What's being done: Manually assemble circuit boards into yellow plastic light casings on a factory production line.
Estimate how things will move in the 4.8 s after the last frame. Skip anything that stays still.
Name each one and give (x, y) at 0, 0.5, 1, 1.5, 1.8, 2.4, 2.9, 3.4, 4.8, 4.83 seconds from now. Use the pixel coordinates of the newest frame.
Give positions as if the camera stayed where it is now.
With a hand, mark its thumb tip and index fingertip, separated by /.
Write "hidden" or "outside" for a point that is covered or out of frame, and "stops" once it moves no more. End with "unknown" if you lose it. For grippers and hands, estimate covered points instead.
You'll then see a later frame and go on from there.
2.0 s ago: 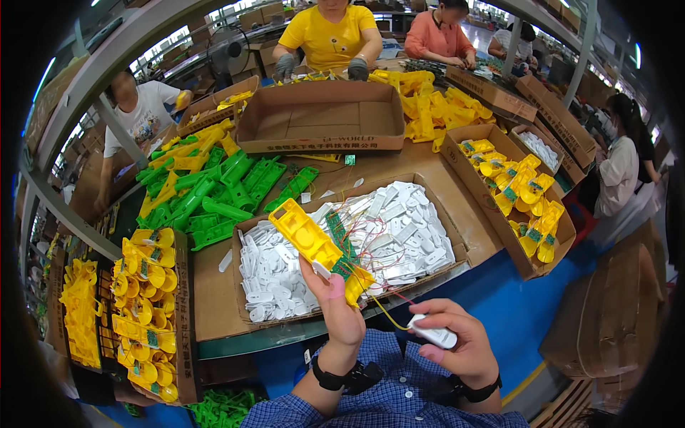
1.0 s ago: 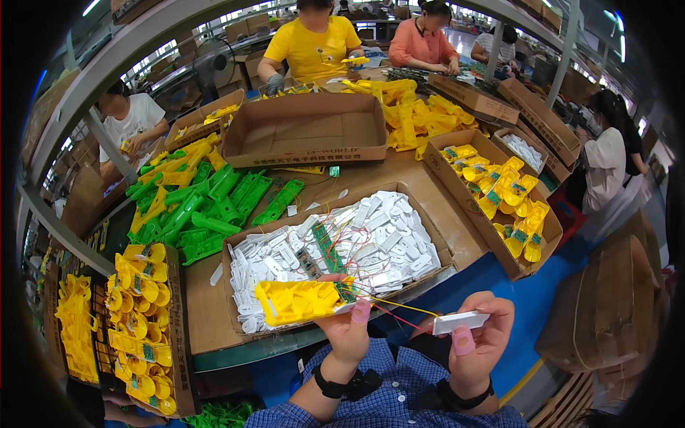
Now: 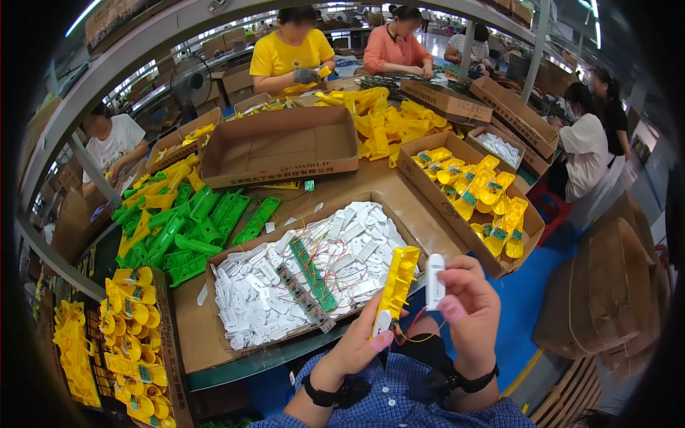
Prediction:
yellow plastic casing with small circuit board: (395, 290) (396, 297) (409, 318) (414, 322) (414, 312) (456, 178) (477, 183) stops
white wired battery holder: (435, 281) (429, 279) (416, 295) (421, 300) (426, 287) hidden hidden hidden hidden hidden
left hand: (392, 333)/(388, 290) (397, 339)/(393, 291) (403, 354)/(405, 304) (407, 356)/(404, 298) (408, 352)/(411, 307) (346, 350)/(337, 307) (327, 376)/(337, 357) outside/(406, 412) outside outside
right hand: (441, 307)/(444, 279) (439, 293)/(441, 279) (446, 291)/(439, 283) (458, 299)/(441, 290) (454, 296)/(438, 275) (460, 156)/(458, 161) (438, 214)/(437, 203) (443, 375)/(440, 372) (457, 418)/(439, 414) outside

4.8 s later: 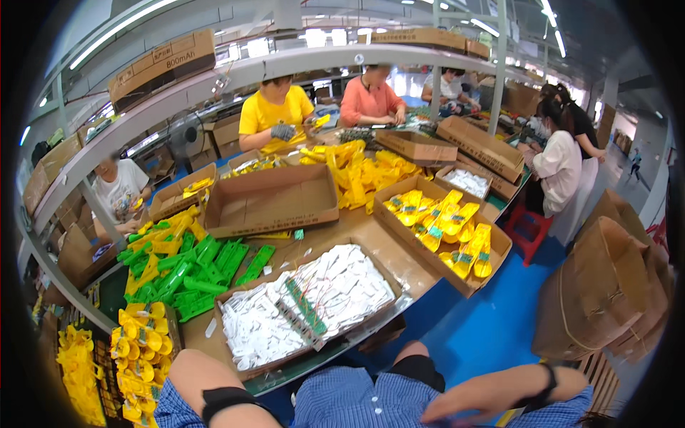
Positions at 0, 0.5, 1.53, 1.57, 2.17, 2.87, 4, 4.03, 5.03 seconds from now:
empty yellow plastic casing: hidden hidden hidden hidden hidden (350, 184) (278, 282) (279, 282) (284, 317)
right hand: (448, 427)/(427, 425) outside outside outside (443, 397)/(440, 393) (441, 349)/(442, 346) outside outside (354, 308)/(347, 283)

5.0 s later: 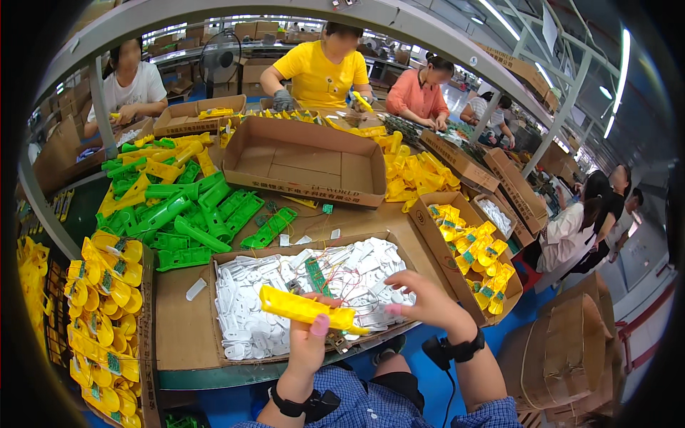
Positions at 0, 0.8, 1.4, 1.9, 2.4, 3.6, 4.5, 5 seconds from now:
empty yellow plastic casing: (310, 310) (303, 303) (328, 308) (325, 308) (346, 313) (339, 314) (263, 292) (274, 307)
small white plastic switch piece: hidden (398, 308) (368, 325) (366, 326) (358, 329) (335, 329) (266, 319) hidden
grey-green circuit board strip with wires: (305, 300) (305, 300) (305, 300) (305, 300) (305, 300) hidden (316, 308) (315, 311)
left hand: (324, 315)/(324, 295) (313, 308)/(310, 292) (331, 318)/(334, 298) (330, 321)/(333, 296) (345, 327)/(344, 292) (335, 332)/(318, 299) (278, 318)/(250, 289) (280, 318)/(257, 286)
right hand: (387, 316)/(385, 286) (401, 310)/(397, 302) (375, 324)/(377, 313) (371, 332)/(367, 319) (364, 329)/(362, 318) (350, 352)/(343, 331) (340, 336)/(340, 309) (347, 349)/(345, 327)

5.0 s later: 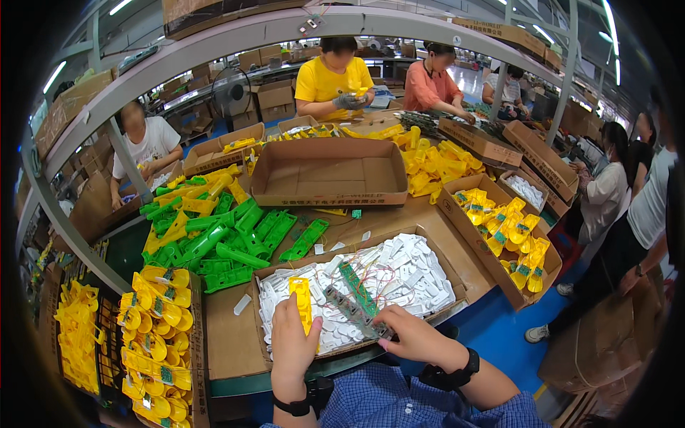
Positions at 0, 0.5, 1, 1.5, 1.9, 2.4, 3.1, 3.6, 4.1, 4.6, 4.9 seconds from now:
empty yellow plastic casing: (303, 308) (333, 319) stops
grey-green circuit board strip with wires: (355, 312) (393, 303) (409, 276) (408, 268) (374, 278) (365, 262) (318, 234) (355, 237) (322, 240) (323, 232) (326, 237)
green circuit board strip with wires: (359, 289) (359, 289) (399, 304) (395, 292) (389, 295) (365, 291) (371, 286) (395, 269) (388, 266) (417, 243) (409, 253)
left hand: (316, 320)/(293, 295) (389, 309)/(396, 284) (395, 292)/(390, 273) (376, 287)/(378, 260) (368, 285)/(376, 265) (365, 267)/(365, 262) (331, 247)/(333, 244) (343, 256)/(348, 240) (341, 238)/(349, 237) (345, 233)/(349, 224) (333, 232)/(340, 222)
right hand: (382, 344)/(379, 323) (406, 307)/(401, 289) (442, 269)/(443, 259) (440, 272)/(444, 262) (398, 303)/(403, 266) (381, 307)/(372, 284) (402, 296)/(382, 275) (448, 262)/(432, 259) (425, 266)/(413, 259) (444, 254)/(436, 248) (417, 282)/(426, 253)

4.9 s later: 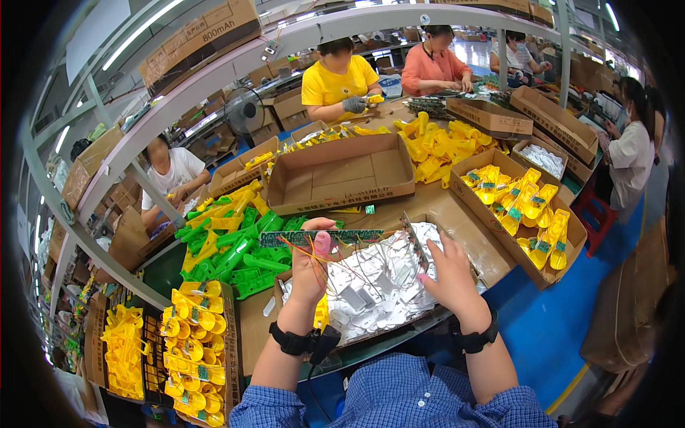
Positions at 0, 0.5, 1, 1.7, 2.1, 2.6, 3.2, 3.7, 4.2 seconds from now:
grey-green circuit board strip with wires: (321, 238) (352, 253) (392, 243) (396, 251) (395, 246) (380, 252) (389, 251) (384, 253) (386, 246)
green circuit board strip with wires: (415, 242) hidden hidden (437, 253) stops
left hand: (323, 233)/(331, 223) (344, 255)/(345, 233) (378, 257)/(386, 231) (396, 260)/(393, 249) (394, 252)/(390, 247) (381, 263)/(376, 252) (376, 263)/(375, 255) (375, 261)/(370, 261) (374, 261)/(369, 249)
right hand: (425, 270)/(431, 241) (406, 246)/(405, 231) (408, 252)/(408, 243) (410, 250)/(414, 243) (400, 251)/(408, 247) (394, 252)/(396, 238) (386, 255)/(390, 247) (393, 251)/(401, 246) (402, 248)/(408, 238)

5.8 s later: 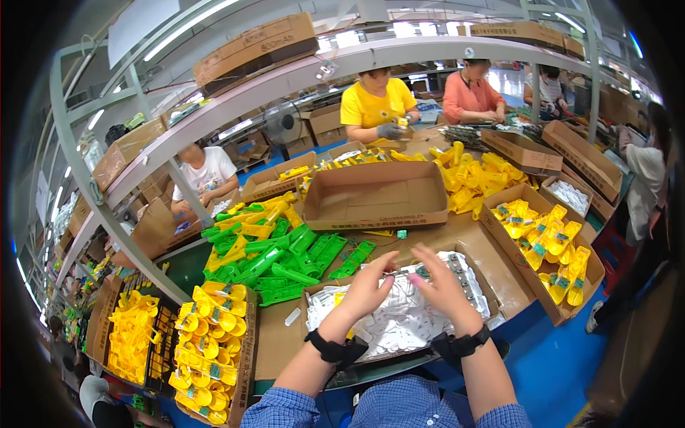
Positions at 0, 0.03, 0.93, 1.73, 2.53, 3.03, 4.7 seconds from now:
grey-green circuit board strip with wires: (402, 272) (401, 273) (408, 272) (411, 270) (411, 274) (392, 272) (420, 254)
left hand: (395, 279)/(397, 255) (395, 280)/(397, 255) (404, 279)/(403, 266) (405, 273)/(401, 265) (406, 279)/(403, 271) (396, 277)/(389, 265) (411, 278)/(413, 268)
right hand: (415, 277)/(419, 254) (408, 283)/(410, 256) (417, 276)/(419, 267) (419, 271)/(424, 269) (421, 276)/(425, 267) (418, 275)/(421, 261) (428, 296)/(426, 280)

